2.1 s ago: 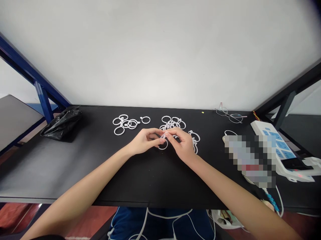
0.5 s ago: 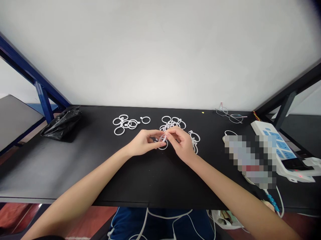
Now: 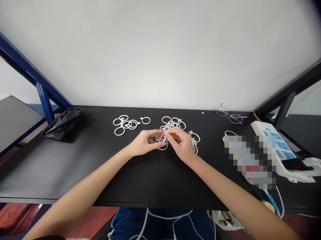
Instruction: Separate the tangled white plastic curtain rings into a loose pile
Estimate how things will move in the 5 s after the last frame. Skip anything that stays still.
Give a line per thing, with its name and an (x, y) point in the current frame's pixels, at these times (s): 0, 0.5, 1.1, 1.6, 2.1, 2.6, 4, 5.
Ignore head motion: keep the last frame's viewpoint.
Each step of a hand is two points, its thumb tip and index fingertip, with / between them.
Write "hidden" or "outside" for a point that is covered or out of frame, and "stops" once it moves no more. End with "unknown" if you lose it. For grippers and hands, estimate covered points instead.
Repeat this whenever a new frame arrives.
white plastic curtain ring: (164, 138) (146, 125) (131, 121) (131, 118) (133, 115) stops
white plastic curtain ring: (162, 145) (162, 145) (162, 145) (163, 144) (166, 132) (160, 130) (163, 137) (157, 136)
left hand: (165, 143)/(167, 135) (150, 127)/(148, 121) (134, 120)/(131, 117) (139, 120)/(138, 117) (157, 133)/(160, 129) (162, 133)/(167, 129) (166, 144)/(166, 139) (163, 138)/(165, 137)
right hand: (167, 134)/(164, 137) (169, 132)/(166, 130) (170, 133)/(166, 131) (159, 150)/(164, 150) (167, 134)/(167, 138) (165, 136)/(161, 137) (166, 134)/(165, 138) (166, 139)/(167, 147)

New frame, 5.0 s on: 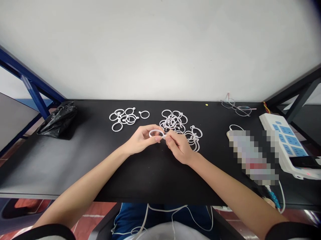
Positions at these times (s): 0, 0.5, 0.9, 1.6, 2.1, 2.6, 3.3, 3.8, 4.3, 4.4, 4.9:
white plastic curtain ring: (156, 134) (156, 137) (155, 137) (155, 139) (137, 122) (136, 126) hidden hidden (136, 126) stops
left hand: (163, 137)/(165, 135) (155, 125)/(160, 140) (154, 129)/(159, 136) (155, 129)/(158, 139) (147, 121)/(139, 120) (146, 123)/(139, 121) (146, 123)/(146, 119) (142, 120)/(144, 119) (178, 138)/(178, 119) (178, 136)/(178, 123) (169, 123)/(172, 125)
right hand: (166, 138)/(167, 145) (162, 143)/(168, 152) (162, 142)/(168, 150) (161, 143)/(167, 150) (164, 136)/(164, 139) (166, 137)/(163, 137) (167, 132)/(170, 133) (178, 120)/(182, 122) (181, 119)/(183, 125) (182, 118)/(184, 124) (182, 116)/(184, 119)

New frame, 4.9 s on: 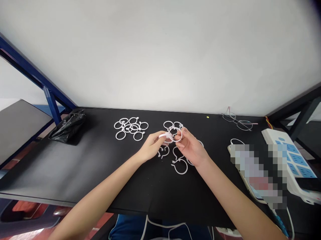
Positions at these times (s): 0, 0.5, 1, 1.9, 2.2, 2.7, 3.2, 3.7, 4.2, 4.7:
tangled bunch of white curtain rings: (171, 136) (173, 140) (178, 141) hidden hidden hidden hidden hidden hidden hidden
white plastic curtain ring: hidden hidden hidden (184, 134) (181, 151) (174, 176) (180, 146) (178, 151) (172, 149) (165, 144)
left hand: (168, 135)/(172, 137) (162, 129)/(168, 131) (172, 143)/(172, 137) (172, 144)/(171, 135) (159, 143)/(166, 129) (160, 148)/(167, 129) (165, 142)/(170, 131) (178, 156)/(183, 142) (175, 157)/(175, 140) (165, 143)/(169, 139)
right hand: (181, 129)/(183, 132) (183, 127)/(184, 130) (183, 127)/(183, 130) (186, 125)/(189, 129) (181, 139)/(178, 137) (166, 172)/(160, 165) (178, 131)/(178, 135) (172, 138)/(170, 138) (176, 147)/(177, 153) (173, 147)/(171, 151)

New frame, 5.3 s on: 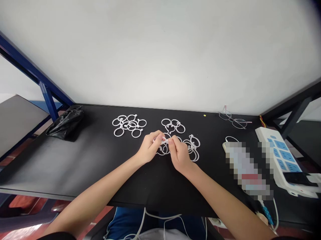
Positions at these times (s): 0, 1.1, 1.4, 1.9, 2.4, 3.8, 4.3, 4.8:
white plastic curtain ring: (162, 141) (161, 142) (162, 141) (156, 133) (143, 127) stops
left hand: (162, 133)/(164, 142) (163, 135)/(165, 145) (163, 135)/(165, 144) (153, 123)/(160, 139) (139, 122)/(150, 126) (159, 143)/(163, 140) stops
right hand: (169, 140)/(172, 149) (169, 142)/(171, 151) (169, 141)/(172, 150) (168, 143)/(168, 153) (167, 143)/(168, 153) (175, 136)/(174, 146) stops

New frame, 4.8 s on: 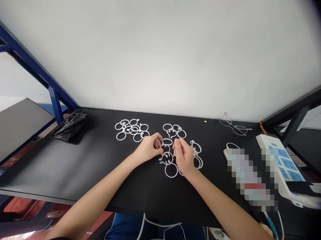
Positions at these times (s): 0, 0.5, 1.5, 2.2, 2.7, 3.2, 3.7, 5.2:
white plastic curtain ring: (165, 149) (166, 141) (160, 139) (160, 140) (160, 142) (161, 142) (161, 143) (141, 132)
left hand: (160, 150)/(162, 143) (165, 143)/(165, 141) (162, 132)/(165, 139) (166, 137)/(168, 137) (162, 136)/(163, 142) (163, 139)/(161, 145) (162, 138)/(160, 146) (134, 122)/(144, 127)
right hand: (177, 140)/(175, 151) (176, 140)/(174, 151) (169, 144)/(168, 141) (169, 144)/(167, 142) (167, 146)/(165, 145) (166, 145)/(164, 148) (165, 146)/(165, 150) (170, 144)/(166, 142)

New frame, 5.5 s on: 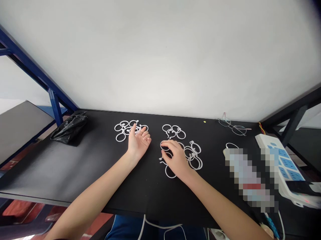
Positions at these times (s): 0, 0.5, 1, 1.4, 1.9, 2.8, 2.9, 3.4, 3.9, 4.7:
left hand: (137, 123)/(144, 128) (156, 129)/(156, 133) (162, 136)/(164, 136) (163, 138)/(166, 138) (168, 141)/(168, 144) (169, 143)/(169, 143) (169, 144)/(170, 144) (169, 144)/(170, 147) (171, 147)/(173, 138) (170, 147)/(170, 138)
right hand: (165, 150)/(160, 147) (165, 150)/(161, 147) (168, 150)/(164, 146) (168, 149)/(165, 150) (166, 149)/(161, 154) (170, 145)/(169, 140) (169, 144)/(167, 138) (171, 142)/(168, 140) (172, 142)/(170, 142) (170, 145)/(173, 141)

